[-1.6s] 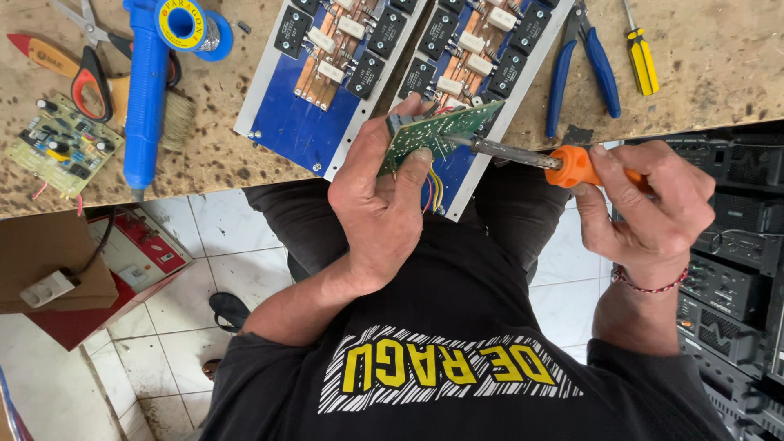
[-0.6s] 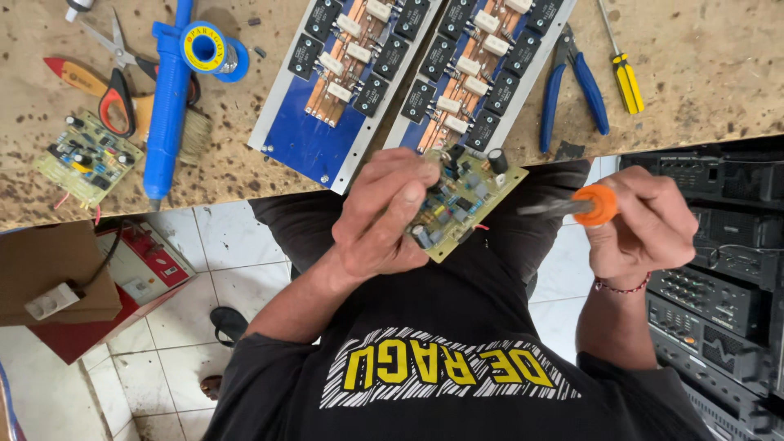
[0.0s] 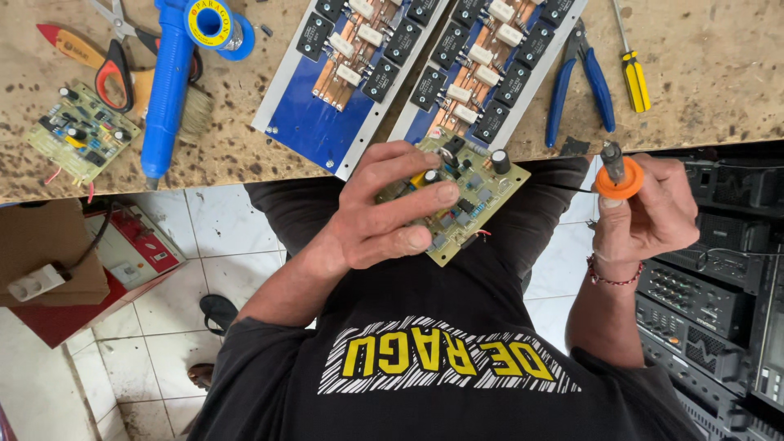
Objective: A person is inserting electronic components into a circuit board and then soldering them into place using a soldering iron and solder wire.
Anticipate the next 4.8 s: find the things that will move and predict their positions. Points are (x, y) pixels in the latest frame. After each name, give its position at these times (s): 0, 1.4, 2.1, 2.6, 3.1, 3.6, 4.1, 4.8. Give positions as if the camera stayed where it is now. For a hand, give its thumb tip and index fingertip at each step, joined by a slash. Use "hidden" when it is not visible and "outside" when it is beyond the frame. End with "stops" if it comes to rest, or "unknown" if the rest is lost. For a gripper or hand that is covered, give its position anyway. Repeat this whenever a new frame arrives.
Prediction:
green circuit board with yellow and red wires: (463, 196) (428, 127) (438, 139) (440, 137) (439, 139) (438, 139) (438, 139) (433, 130)
orange-handled soldering iron: (619, 178) (551, 180) (573, 179) (573, 178) (571, 178) (570, 178) (568, 178) (527, 186)
left hand: (421, 237)/(437, 214) (410, 149)/(359, 114) (412, 156)/(398, 111) (411, 151)/(400, 107) (413, 149)/(401, 105) (411, 149)/(408, 111) (409, 149)/(402, 112) (409, 147)/(389, 99)
right hand: (608, 182)/(616, 162) (561, 195)/(570, 171) (591, 188)/(600, 170) (589, 190)/(600, 167) (588, 193)/(595, 167) (585, 191)/(594, 168) (587, 193)/(595, 168) (530, 199)/(545, 183)

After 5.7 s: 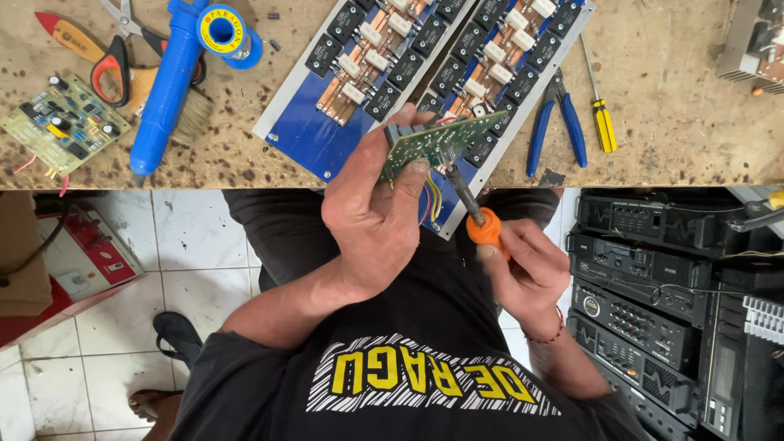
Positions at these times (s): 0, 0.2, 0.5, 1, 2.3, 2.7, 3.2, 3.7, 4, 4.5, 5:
green circuit board with yellow and red wires: (443, 141) (444, 143) (449, 148) (422, 166) (426, 161) stops
orange-handled soldering iron: (483, 225) (491, 221) (531, 218) (549, 221) (540, 207) (543, 214) (530, 212) (529, 211) (528, 209) (537, 205) (536, 206)
left hand: (418, 158)/(411, 120) (420, 161)/(406, 119) (423, 157)/(433, 117) (397, 171)/(429, 125) (382, 162)/(423, 139) (380, 164)/(410, 151) (387, 164)/(421, 138) (382, 163)/(402, 152) (379, 165)/(409, 151) (378, 168)/(414, 153) (383, 172)/(419, 148)
right hand: (486, 244)/(492, 229) (490, 236)/(504, 226) (532, 230)/(542, 224) (556, 234)/(568, 213) (550, 222)/(558, 200) (550, 225)/(561, 206) (539, 225)/(548, 204) (536, 225)/(548, 209) (536, 224)/(548, 208) (558, 215)/(557, 207) (557, 216)/(557, 208)

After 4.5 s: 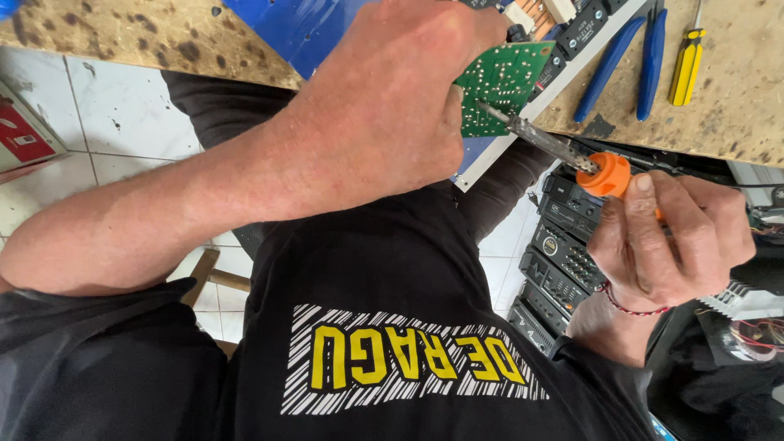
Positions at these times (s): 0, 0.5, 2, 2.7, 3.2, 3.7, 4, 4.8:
green circuit board with yellow and red wires: (490, 88) (490, 88) (486, 93) (490, 85) (526, 128) (513, 121) (505, 87) (515, 91)
orange-handled soldering iron: (604, 174) (604, 176) (601, 178) (613, 190) outside (780, 42) (777, 38) outside
left hand: (411, 87)/(472, 72) (419, 96)/(483, 65) (420, 100)/(484, 76) (437, 91)/(505, 38) (532, 175)/(562, 153) (522, 134)/(565, 130) (478, 86)/(527, 67) (530, 100)/(577, 52)
right hand: (627, 193)/(633, 183) (627, 194)/(635, 185) (621, 193)/(629, 191) (637, 199)/(644, 199) (779, 125)/(770, 134) (750, 62)/(756, 72) (745, 63)/(760, 66) (614, 139)/(656, 92)

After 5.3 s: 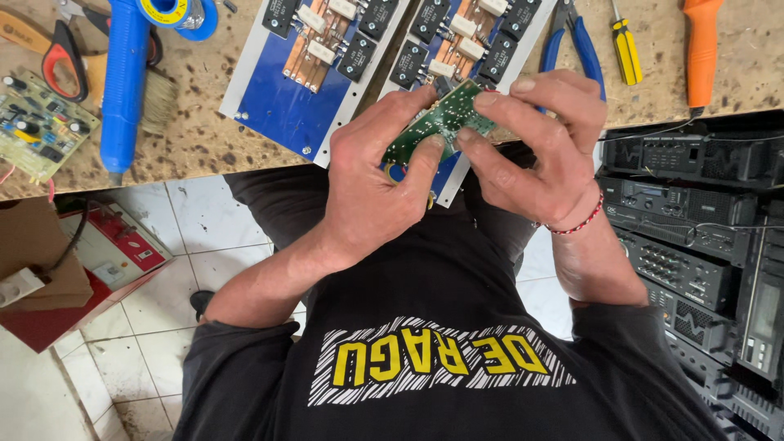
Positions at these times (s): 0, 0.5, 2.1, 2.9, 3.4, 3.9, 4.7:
green circuit board with yellow and red wires: (443, 123) (452, 127) (421, 120) (407, 142) stops
orange-handled soldering iron: (702, 7) (702, 7) (702, 7) hidden hidden hidden (535, 133)
blue spool of solder wire: (181, 11) (181, 11) (181, 11) hidden hidden hidden (371, 190)
left hand: (433, 135)/(441, 94) (440, 140)/(452, 103) (426, 77)/(435, 77) outside unknown
right hand: (467, 124)/(465, 135) (485, 126)/(485, 134) (467, 146)/(469, 127) unknown

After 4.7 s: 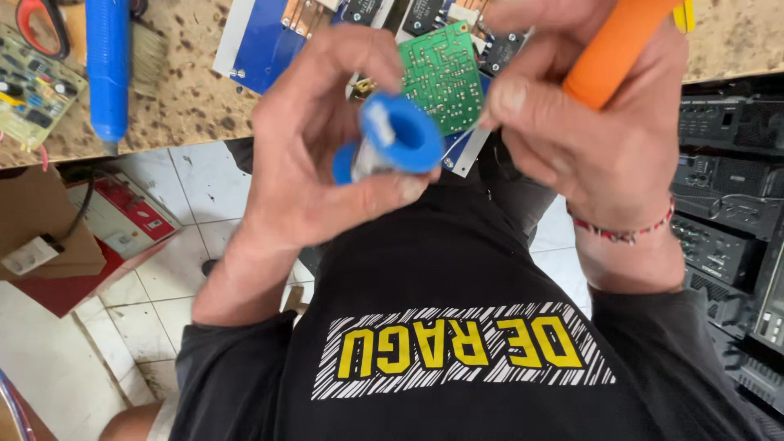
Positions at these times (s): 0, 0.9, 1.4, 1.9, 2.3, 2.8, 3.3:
orange-handled soldering iron: (627, 37) (668, 127) (637, 127) (629, 123) (629, 116) (621, 116) (622, 122)
blue spool of solder wire: (387, 145) (358, 181) (370, 172) (369, 168) stops
left hand: (429, 172)/(392, 88) (387, 164)/(393, 159) (399, 155)/(406, 146) (389, 149)/(397, 145) (393, 149)/(394, 143) stops
right hand: (498, 83)/(491, 25) (678, 147)/(689, 105) (652, 156)/(666, 94) (644, 143)/(658, 85) (645, 133)/(659, 84) (643, 130)/(647, 84) (641, 136)/(647, 92)

